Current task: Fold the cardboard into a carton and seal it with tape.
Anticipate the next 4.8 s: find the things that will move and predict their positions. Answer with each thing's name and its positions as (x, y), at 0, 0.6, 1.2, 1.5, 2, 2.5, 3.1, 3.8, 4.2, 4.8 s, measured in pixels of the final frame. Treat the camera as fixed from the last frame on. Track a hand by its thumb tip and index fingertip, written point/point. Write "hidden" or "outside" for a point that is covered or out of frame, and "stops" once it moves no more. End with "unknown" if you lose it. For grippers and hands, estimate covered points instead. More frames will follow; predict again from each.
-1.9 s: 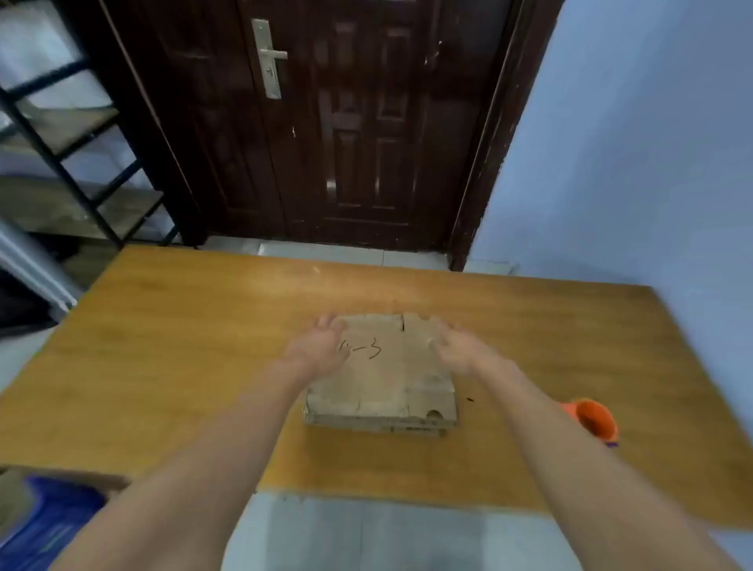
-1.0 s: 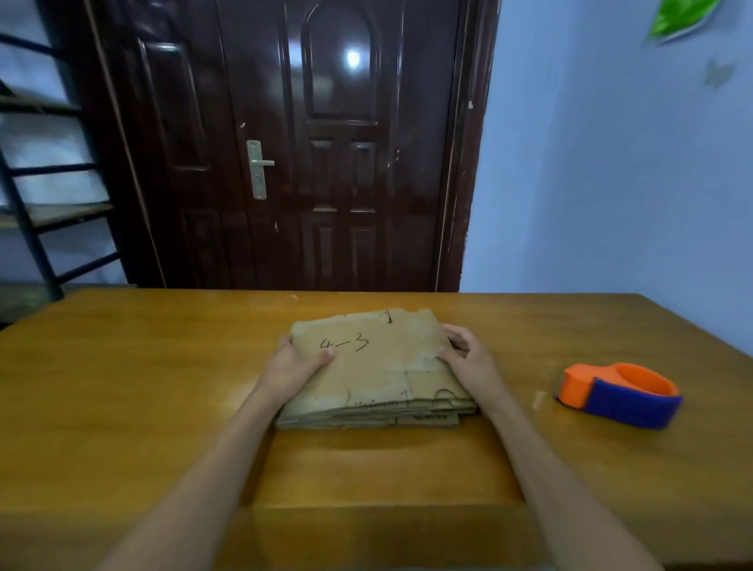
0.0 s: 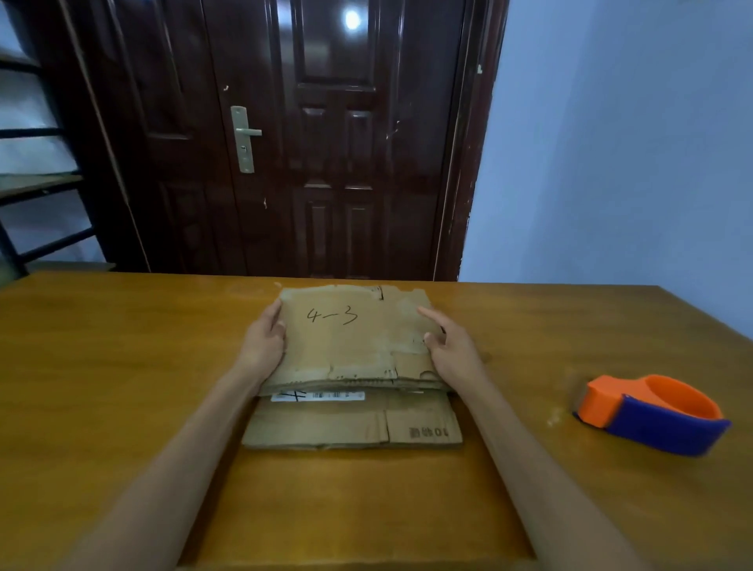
cardboard carton marked 4-3: (353, 336) (348, 344) (355, 352) (353, 345) (356, 276) (351, 315) (360, 309) (385, 307) (425, 355) (411, 411)
stack of flattened cardboard: (353, 417) (348, 427) (345, 428) (346, 438) (310, 167) (347, 231) (358, 355) hidden hidden (279, 325)
left hand: (279, 321)/(277, 299) (265, 322)/(264, 295) (295, 331)/(263, 351) (303, 331)/(280, 369) (299, 292)/(263, 253) (304, 311)/(284, 303) (314, 297)/(290, 302) (338, 315)/(302, 263) (327, 337)/(298, 271) (339, 382)/(313, 327)
right hand: (424, 333)/(419, 303) (435, 338)/(430, 308) (422, 352)/(454, 339) (416, 344)/(440, 356) (430, 296)/(446, 265) (409, 317)/(432, 299) (411, 301)/(426, 318) (475, 261)/(462, 265) (474, 344)/(482, 310) (466, 388)/(484, 341)

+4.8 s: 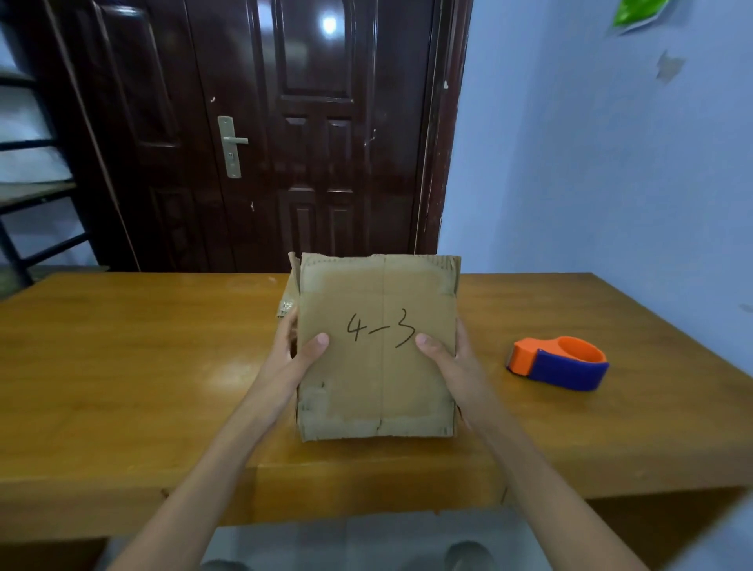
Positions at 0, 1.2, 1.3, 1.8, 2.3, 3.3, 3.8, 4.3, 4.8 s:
cardboard carton marked 4-3: (376, 347) (367, 346) (367, 348) (366, 351) (363, 357) (334, 330) (339, 360) stops
orange and blue tape dispenser: (558, 363) (558, 363) (558, 363) (558, 363) (558, 363) (558, 363) (542, 360) (524, 348) (473, 342)
left hand: (330, 335)/(310, 304) (329, 326)/(329, 276) (331, 319)/(336, 280) (320, 309)/(326, 299) (309, 313)/(295, 269) (422, 269)/(409, 267) (440, 337)/(429, 325) (440, 336)/(425, 325) (443, 345)/(421, 325)
right hand: (414, 336)/(430, 308) (417, 307)/(425, 269) (414, 308)/(423, 268) (444, 287)/(427, 270) (424, 300)/(429, 259) (433, 325)/(418, 310) (528, 374)/(542, 333) (509, 377)/(506, 333) (481, 326)/(448, 322)

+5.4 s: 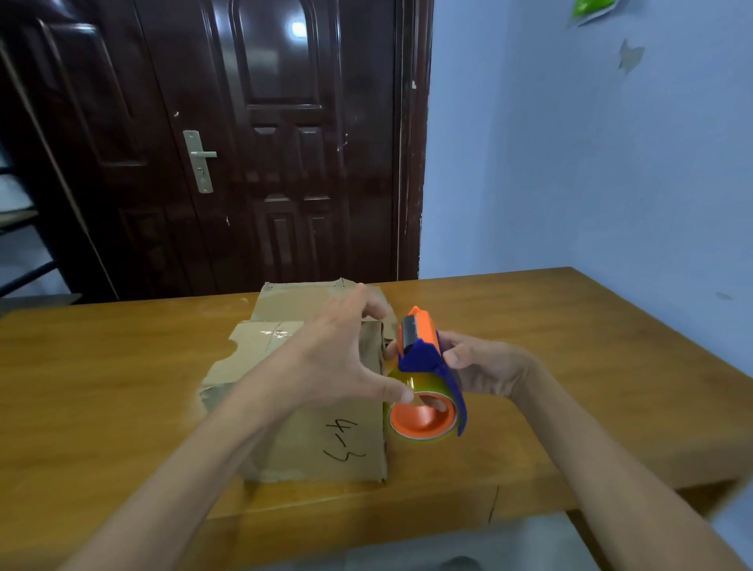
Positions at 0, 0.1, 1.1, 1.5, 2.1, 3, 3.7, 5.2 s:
cardboard carton marked 4-3: (306, 406) (305, 408) (299, 404) (297, 399) (295, 394) (303, 398) (307, 395) (326, 381)
orange and blue tape dispenser: (426, 377) (424, 375) (415, 374) (415, 373) (415, 378) (434, 409) (472, 399) (482, 365)
left hand: (414, 397)/(390, 318) (398, 386)/(388, 305) (361, 394)/(361, 350) (372, 377)/(364, 365) (368, 392)/(367, 334) (367, 385)/(369, 334) (370, 388)/(370, 338) (409, 354)/(361, 324)
right hand: (423, 363)/(393, 359) (422, 361)/(394, 359) (414, 370)/(391, 360) (417, 373)/(395, 362) (408, 363)/(392, 372) (421, 392)/(416, 406) (461, 365)/(465, 397) (458, 322)/(463, 348)

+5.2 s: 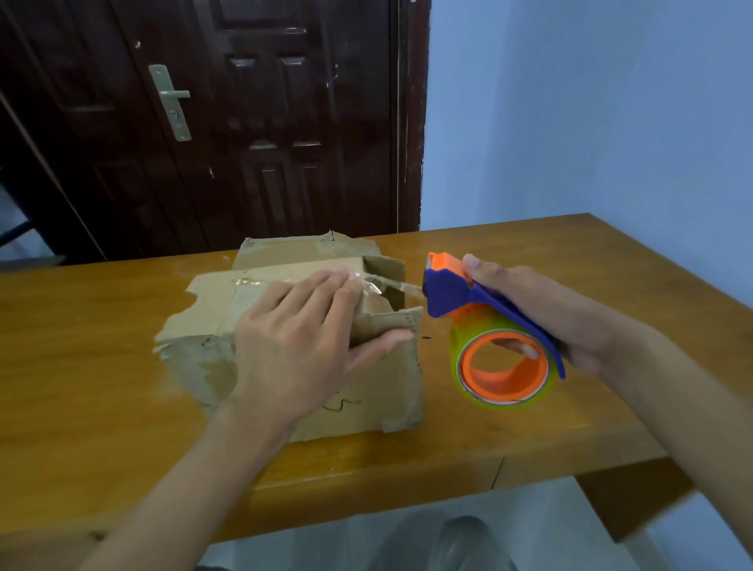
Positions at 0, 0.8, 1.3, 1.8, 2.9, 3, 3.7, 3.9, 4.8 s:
cardboard carton marked 4-3: (300, 353) (283, 353) (282, 357) (286, 357) (301, 351) (304, 353) (292, 354) (288, 314) (256, 401)
orange and blue tape dispenser: (492, 330) (460, 357) (462, 353) (463, 350) (443, 356) (431, 358) (424, 340) (416, 256) (293, 299)
left hand: (402, 319)/(343, 283) (386, 320)/(348, 309) (394, 337)/(351, 316) (389, 319)/(393, 279) (391, 333)/(390, 298) (402, 341)/(393, 299) (377, 326)/(369, 310) (302, 224)/(326, 212) (156, 348)/(220, 338)
right hand: (463, 277)/(469, 308) (448, 309)/(420, 322) (435, 287)/(430, 338) (424, 291)/(411, 308) (411, 317)/(406, 340) (398, 324)/(395, 342) (381, 302)/(389, 326) (365, 200)/(389, 245) (205, 322)/(277, 293)

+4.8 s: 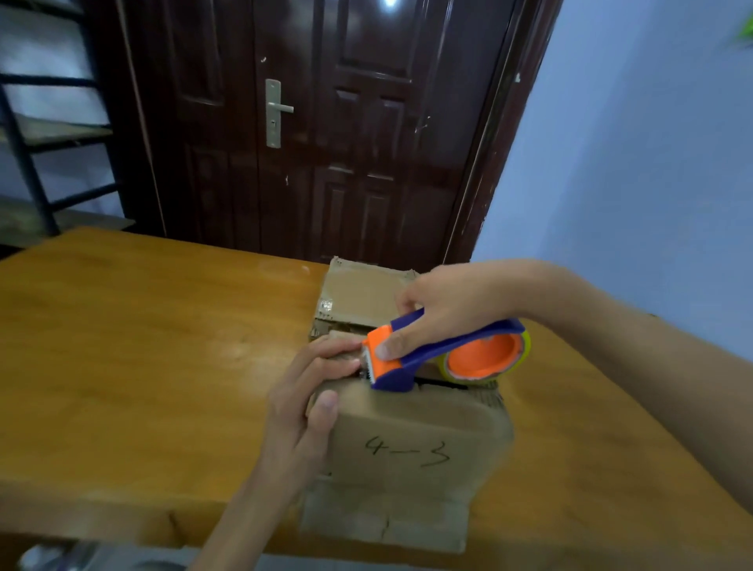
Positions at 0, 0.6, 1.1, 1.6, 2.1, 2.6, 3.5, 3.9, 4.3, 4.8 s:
cardboard carton marked 4-3: (402, 438) (414, 405) (419, 411) (423, 431) (427, 447) (428, 444) stops
orange and blue tape dispenser: (445, 348) (448, 312) (464, 317) (466, 341) (472, 364) (525, 375) (590, 399) (601, 401) (592, 420) (583, 439)
left hand: (336, 366)/(362, 363) (344, 327)/(366, 329) (361, 328)/(378, 330) (373, 357)/(384, 356) (362, 388)/(382, 379) (362, 388)/(383, 377) (372, 388)/(380, 375) (377, 387)/(385, 373) unknown
right hand: (374, 351)/(416, 335) (379, 303)/(417, 301) (397, 308)/(429, 304) (400, 343)/(434, 327) (412, 366)/(435, 355) (458, 368)/(489, 361) (534, 376)/(559, 380) (547, 378)/(570, 382) (548, 388)/(560, 402) (547, 400)/(556, 430)

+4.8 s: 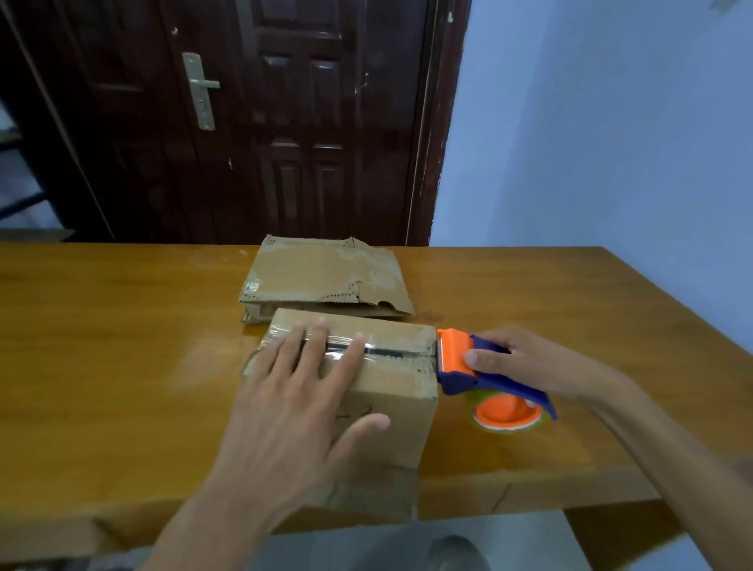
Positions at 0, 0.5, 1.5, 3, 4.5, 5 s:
cardboard carton marked 4-3: (344, 406) (348, 403) (350, 393) (350, 395) (344, 399) (354, 394)
orange and blue tape dispenser: (494, 379) (502, 384) (514, 395) (502, 414) (519, 381) (519, 381)
left hand: (377, 403)/(347, 345) (423, 431)/(398, 350) (419, 397)/(419, 336) (424, 396)/(424, 332) (258, 310)/(256, 275) (279, 348)/(268, 321)
right hand: (456, 346)/(471, 374) (460, 346)/(490, 377) (487, 357)/(502, 389) (437, 386)/(495, 393) (447, 343)/(436, 318) (431, 335)/(436, 316)

